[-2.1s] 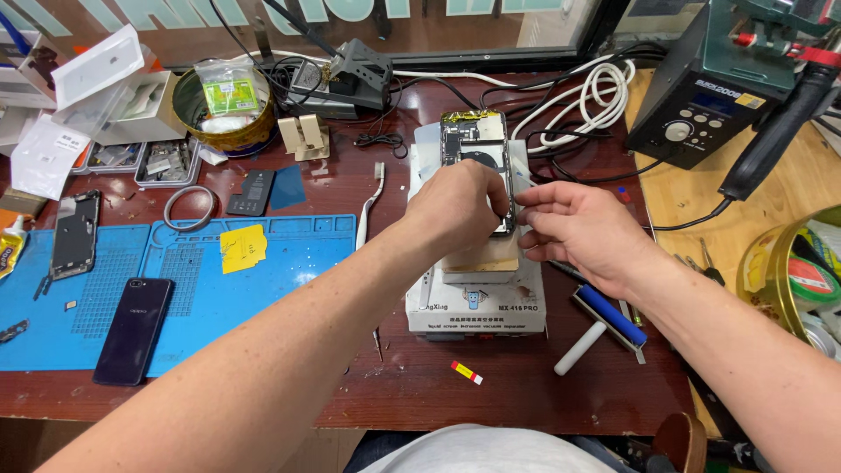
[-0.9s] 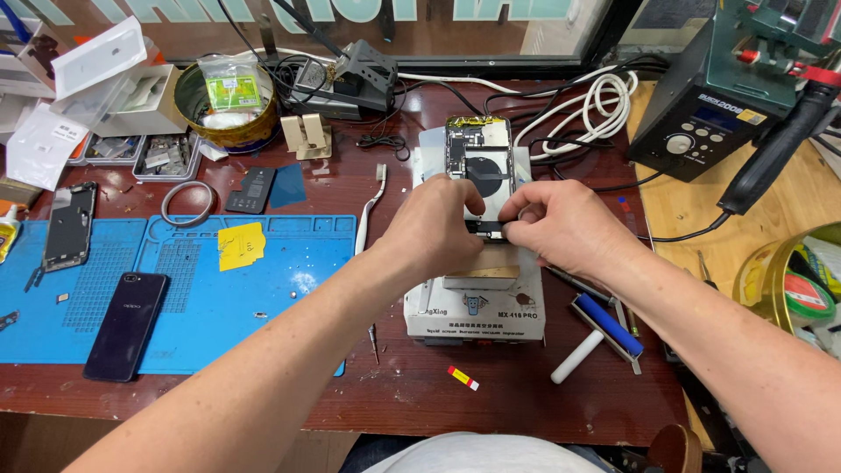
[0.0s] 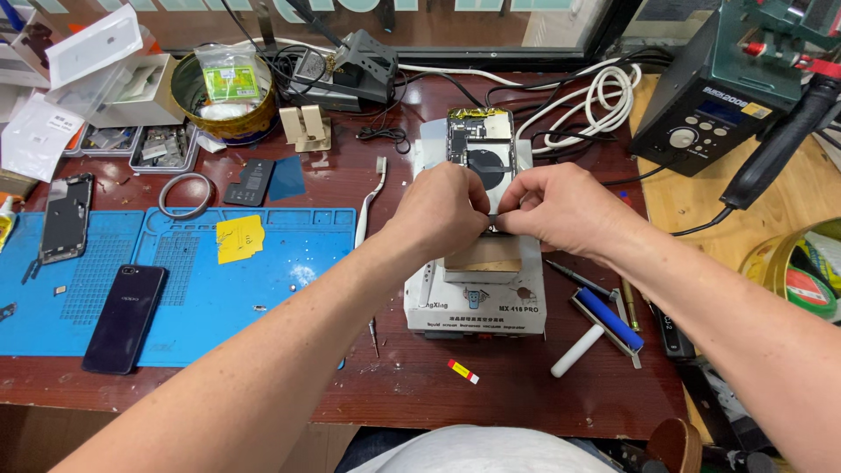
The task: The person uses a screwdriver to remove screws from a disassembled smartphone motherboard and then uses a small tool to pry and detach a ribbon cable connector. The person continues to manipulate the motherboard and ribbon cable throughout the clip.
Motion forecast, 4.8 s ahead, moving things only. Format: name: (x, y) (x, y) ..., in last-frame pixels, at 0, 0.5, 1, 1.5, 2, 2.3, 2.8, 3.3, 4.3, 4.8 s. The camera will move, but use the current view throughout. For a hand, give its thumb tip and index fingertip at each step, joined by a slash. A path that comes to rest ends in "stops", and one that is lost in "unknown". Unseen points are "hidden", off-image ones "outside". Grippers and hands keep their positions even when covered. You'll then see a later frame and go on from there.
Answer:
left hand: (484, 223)/(482, 212) (466, 223)/(464, 210) (467, 217)/(464, 211) (471, 215)/(458, 208) (475, 215)/(452, 206) (474, 214)/(448, 209) (471, 210)/(448, 207) (473, 210)/(448, 206) (466, 206)/(461, 206) (467, 210)/(480, 200)
right hand: (501, 225)/(505, 221) (501, 224)/(501, 220) (501, 225)/(503, 219) (501, 222)/(503, 218) (500, 221)/(503, 217) (500, 220)/(502, 215) (501, 219)/(501, 213) (501, 219)/(501, 212) (532, 201)/(525, 196) (540, 213)/(539, 199)

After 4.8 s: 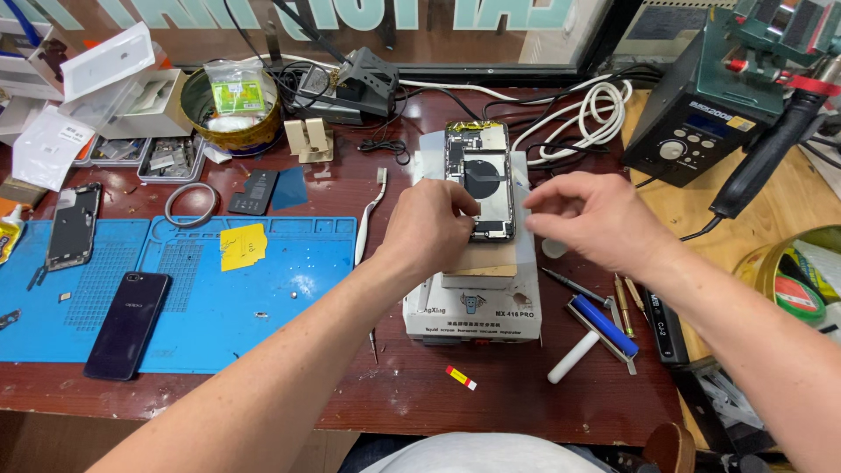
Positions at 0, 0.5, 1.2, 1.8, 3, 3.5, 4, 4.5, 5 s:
silver precision screwdriver: (576, 286) (576, 286) (576, 286) (577, 286) (407, 190) (258, 214) (272, 221) (280, 218) (327, 221)
left hand: (461, 220)/(474, 211) (463, 226)/(471, 215) (468, 215)/(470, 211) (474, 201)/(472, 204) (399, 231)/(412, 242) (299, 251)/(311, 254) (305, 257)/(312, 267) (300, 266)/(304, 276) (276, 286)/(281, 291)
right hand: (531, 223)/(530, 209) (505, 233)/(501, 220) (580, 202)/(579, 198) (591, 290)/(590, 287) (462, 185)/(454, 179) (301, 223)/(320, 201) (310, 229)/(335, 202) (316, 223)/(333, 213) (349, 232)/(399, 187)

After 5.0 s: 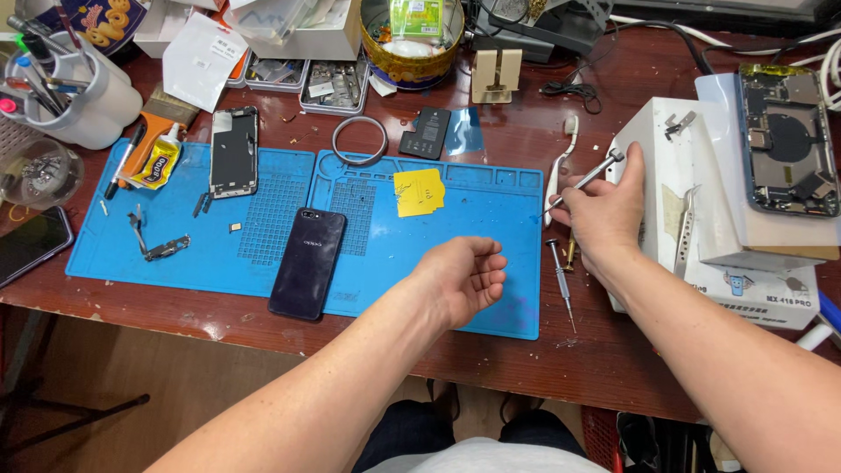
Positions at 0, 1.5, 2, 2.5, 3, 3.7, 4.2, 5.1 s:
silver precision screwdriver: (583, 180) (581, 179) outside outside outside outside hidden hidden
gold precision screwdriver: (570, 250) (570, 250) (570, 250) (570, 250) (570, 250) (650, 189) (777, 91) outside
left hand: (489, 245)/(495, 251) (503, 238)/(503, 244) (518, 225)/(516, 224) (522, 233)/(523, 234) (532, 216)/(529, 221) (546, 126)/(539, 137) (657, 50)/(665, 67) outside
right hand: (566, 194)/(634, 147) (565, 188)/(612, 144) (780, 143)/outside outside outside (555, 233)/(556, 227) (788, 81)/(774, 45) outside

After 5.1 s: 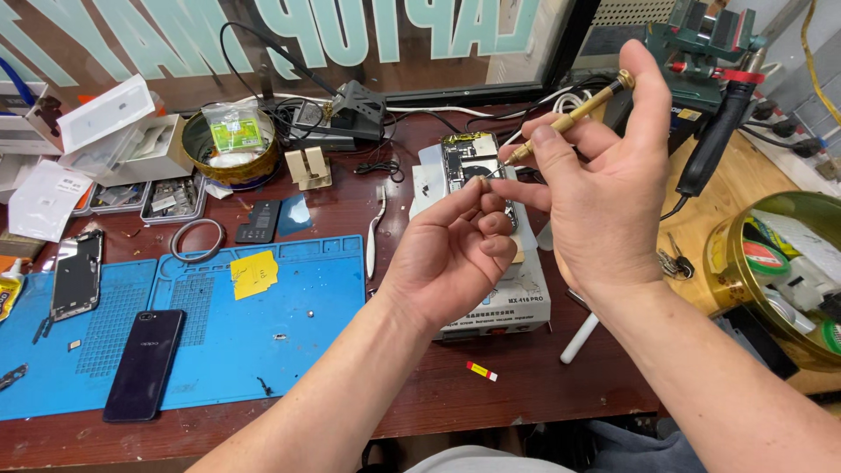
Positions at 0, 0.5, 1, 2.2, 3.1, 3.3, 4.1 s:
gold precision screwdriver: (568, 121) (568, 126) (563, 132) (567, 170) (560, 186) (559, 186) (552, 182)
left hand: (470, 179)/(483, 187) (478, 181)/(491, 190) (479, 183)/(486, 193) (489, 229)/(479, 210) (493, 234)/(478, 212) stops
right hand: (541, 128)/(627, 48) (542, 133)/(623, 57) (541, 139)/(617, 66) (546, 175)/(608, 124) (541, 193)/(600, 139) (539, 194)/(599, 140) (533, 194)/(574, 137)

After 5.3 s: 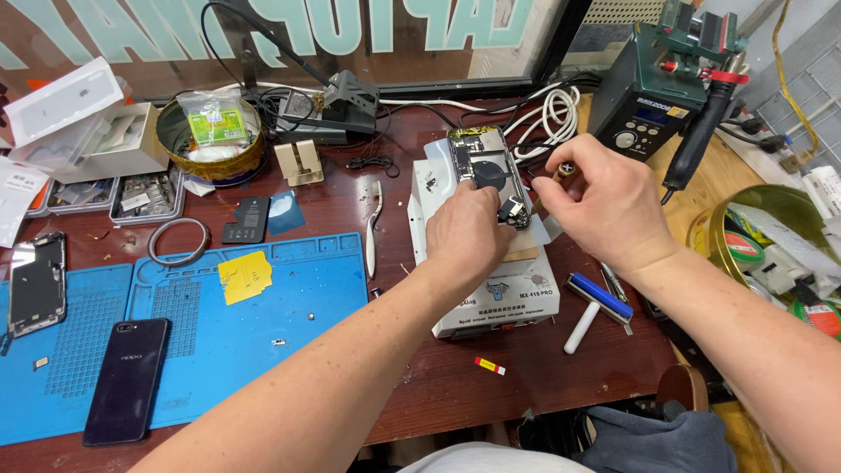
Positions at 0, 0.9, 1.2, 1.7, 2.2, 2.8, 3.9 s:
gold precision screwdriver: (562, 175) (547, 178) (554, 183) (564, 191) (620, 234) (606, 209) (539, 204)
left hand: (513, 234)/(495, 215) (512, 236)/(495, 217) (514, 235)/(497, 217) (510, 238)/(494, 220) (507, 237)/(492, 220) (502, 224)/(496, 215) (489, 215)/(493, 202)
right hand: (541, 178)/(555, 166) (547, 194)/(547, 171) (542, 197)/(540, 166) (546, 197)/(551, 169) (635, 214)/(656, 176) (591, 216)/(583, 185) (525, 218)/(520, 213)

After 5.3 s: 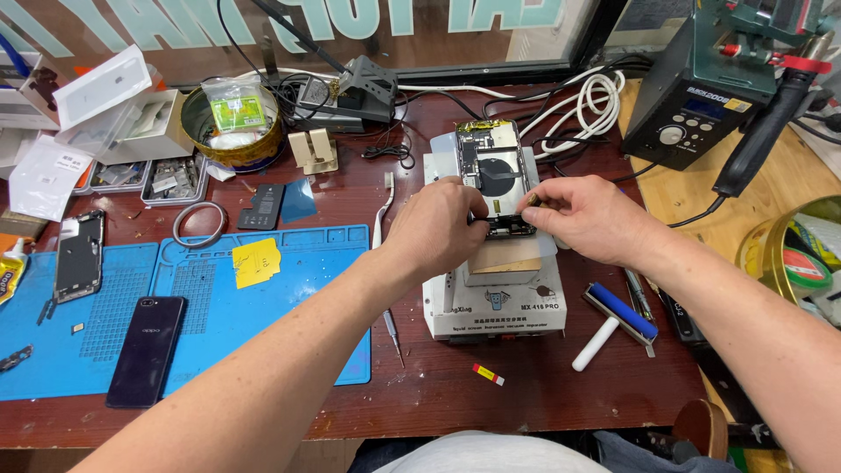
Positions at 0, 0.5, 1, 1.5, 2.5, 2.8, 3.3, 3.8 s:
gold precision screwdriver: (539, 204) (541, 211) (537, 206) (540, 205) (539, 208) (540, 203) (555, 197) (550, 202)
left hand: (481, 227)/(479, 219) (482, 227)/(477, 224) (503, 229)/(498, 219) (501, 223)/(501, 218) (505, 230)/(500, 218) (505, 232)/(508, 219) stops

